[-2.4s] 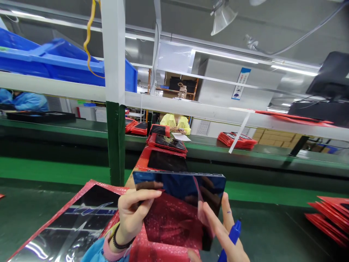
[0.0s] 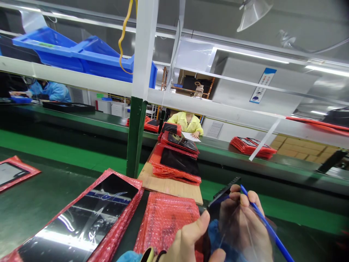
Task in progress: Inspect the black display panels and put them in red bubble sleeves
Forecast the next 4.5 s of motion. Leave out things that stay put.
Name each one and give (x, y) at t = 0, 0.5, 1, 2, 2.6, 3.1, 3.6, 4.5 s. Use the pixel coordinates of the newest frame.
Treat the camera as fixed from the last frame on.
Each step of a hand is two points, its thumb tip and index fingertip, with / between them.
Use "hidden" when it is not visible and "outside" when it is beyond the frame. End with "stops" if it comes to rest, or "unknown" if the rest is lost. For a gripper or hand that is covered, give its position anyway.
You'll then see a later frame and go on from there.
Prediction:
blue pen: (267, 226) (280, 225) (275, 228) (282, 232) (273, 223) (254, 219) (209, 226) (221, 241)
black display panel: (229, 229) (255, 239) (227, 227) (218, 229) (217, 232) (219, 247) outside outside
red bubble sleeve: (169, 229) (169, 229) (169, 229) (169, 229) (169, 229) (169, 229) (169, 229) outside
right hand: (241, 201)/(250, 202) (264, 215)/(273, 220) (246, 202)/(255, 204) (250, 204)/(259, 201) (243, 202)/(251, 197) (228, 201)/(234, 186) (195, 218)/(197, 204) (206, 224)/(206, 212)

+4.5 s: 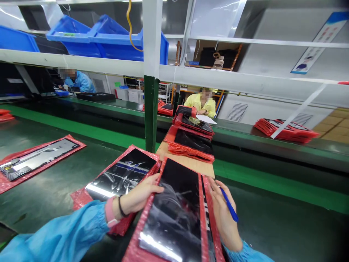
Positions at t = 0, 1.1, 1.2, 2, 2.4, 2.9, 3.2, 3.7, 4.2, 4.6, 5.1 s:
blue pen: (228, 204) (229, 207) (227, 206) (232, 237) (228, 230) (235, 223) (266, 227) (295, 218) (265, 196) (271, 197) (263, 200)
black display panel: (174, 210) (118, 183) (118, 183) (120, 177) stops
black display panel: (208, 218) (208, 218) (208, 218) (208, 218) (208, 218) (190, 209) (203, 184) (209, 168) (199, 161) (196, 166) (200, 163)
red bubble sleeve: (172, 213) (116, 188) (117, 188) (118, 180) stops
left hand: (167, 191)/(169, 178) (116, 167)/(117, 162) (116, 167)/(117, 161) (163, 197)/(166, 190) (165, 191)/(167, 185) (188, 196)/(189, 183) (195, 168)/(193, 157) (201, 145)/(198, 135) (191, 144)/(189, 134) (189, 144)/(187, 134) (192, 147)/(192, 138)
right hand: (216, 190)/(216, 182) (230, 201)/(219, 187) (230, 200)/(218, 187) (199, 214)/(207, 226) (198, 217)/(211, 232) (213, 205)/(215, 219) (240, 199)/(237, 197) (253, 186)/(246, 176) (224, 164)/(226, 172) (230, 170)/(225, 169) (226, 165)/(235, 182)

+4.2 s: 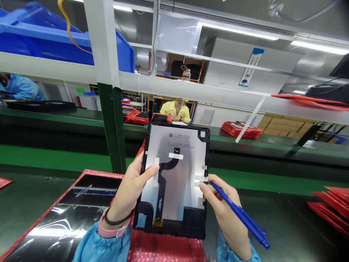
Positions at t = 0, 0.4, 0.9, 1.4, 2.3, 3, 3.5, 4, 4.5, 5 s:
blue pen: (240, 213) (245, 215) (238, 218) (240, 213) hidden (264, 236) (246, 219) (236, 215) (227, 220) (231, 230)
black display panel: (173, 180) (171, 186) (175, 181) (179, 181) (189, 180) (211, 181) (181, 170) (169, 164) (165, 160) (162, 163)
left hand: (161, 163)/(159, 150) (158, 163)/(157, 150) (162, 168)/(162, 154) (165, 170)/(164, 157) (183, 217)/(206, 212) (160, 161)/(159, 167) (134, 159)/(134, 160) (128, 165)/(128, 166) (117, 163)/(119, 163) (115, 159)/(115, 159)
right hand: (198, 181)/(201, 189) (204, 188)/(200, 186) (200, 181)/(211, 199) (202, 177)/(203, 192) unknown

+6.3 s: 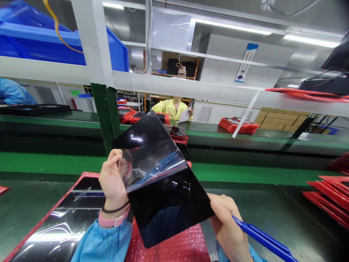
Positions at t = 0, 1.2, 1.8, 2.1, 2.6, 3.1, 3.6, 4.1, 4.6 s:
blue pen: (263, 239) (215, 222) (224, 224) (257, 241) (269, 227) (280, 214) (253, 197) (249, 194) (250, 193)
black display panel: (159, 178) (173, 199) (175, 203) (178, 203) (201, 216) (206, 210) (206, 206) (202, 204) (202, 203)
left hand: (118, 156)/(117, 160) (139, 168)/(145, 177) (142, 181)/(148, 188) (151, 187)/(155, 196) (169, 217)/(170, 224) (176, 213)/(143, 176) (186, 220)/(163, 177) (188, 224)/(180, 177) (187, 220)/(180, 177)
right hand: (213, 200)/(202, 202) (188, 210)/(216, 175) (185, 224)/(201, 208) (201, 220)/(206, 228) unknown

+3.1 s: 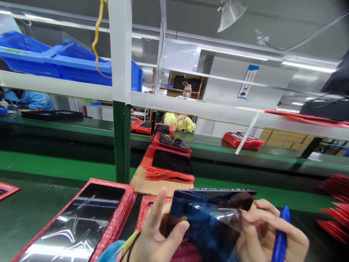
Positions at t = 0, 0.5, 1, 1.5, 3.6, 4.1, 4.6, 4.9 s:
blue pen: (281, 234) (255, 216) (252, 213) (252, 212) (258, 212) (251, 206) (212, 203) (195, 212)
black display panel: (210, 224) (208, 222) (204, 220) (204, 219) (201, 226) (201, 230) (182, 257) outside
red bubble sleeve: (155, 233) (155, 233) (155, 233) (155, 233) (155, 233) (155, 233) (155, 233) outside
left hand: (181, 225)/(153, 186) (190, 234)/(170, 188) (191, 239)/(185, 190) (191, 234)/(185, 190) (177, 189)/(179, 165) (177, 184)/(177, 165) (152, 203)/(147, 185) outside/(136, 251)
right hand: (244, 214)/(274, 226) (231, 198)/(247, 195) (229, 195)/(242, 190) (227, 192)/(236, 188) (227, 189)/(235, 187) (223, 186)/(232, 182) (196, 198)/(202, 191) (183, 212)/(187, 204)

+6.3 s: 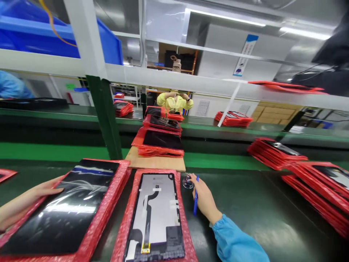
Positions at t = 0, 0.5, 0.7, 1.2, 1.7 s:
blue pen: (196, 195) (203, 200) (211, 217) (196, 219) (193, 221)
right hand: (196, 190)/(187, 179) (197, 192)/(193, 184) (196, 198)/(193, 205) (167, 216)/(179, 227) (169, 216)/(180, 228)

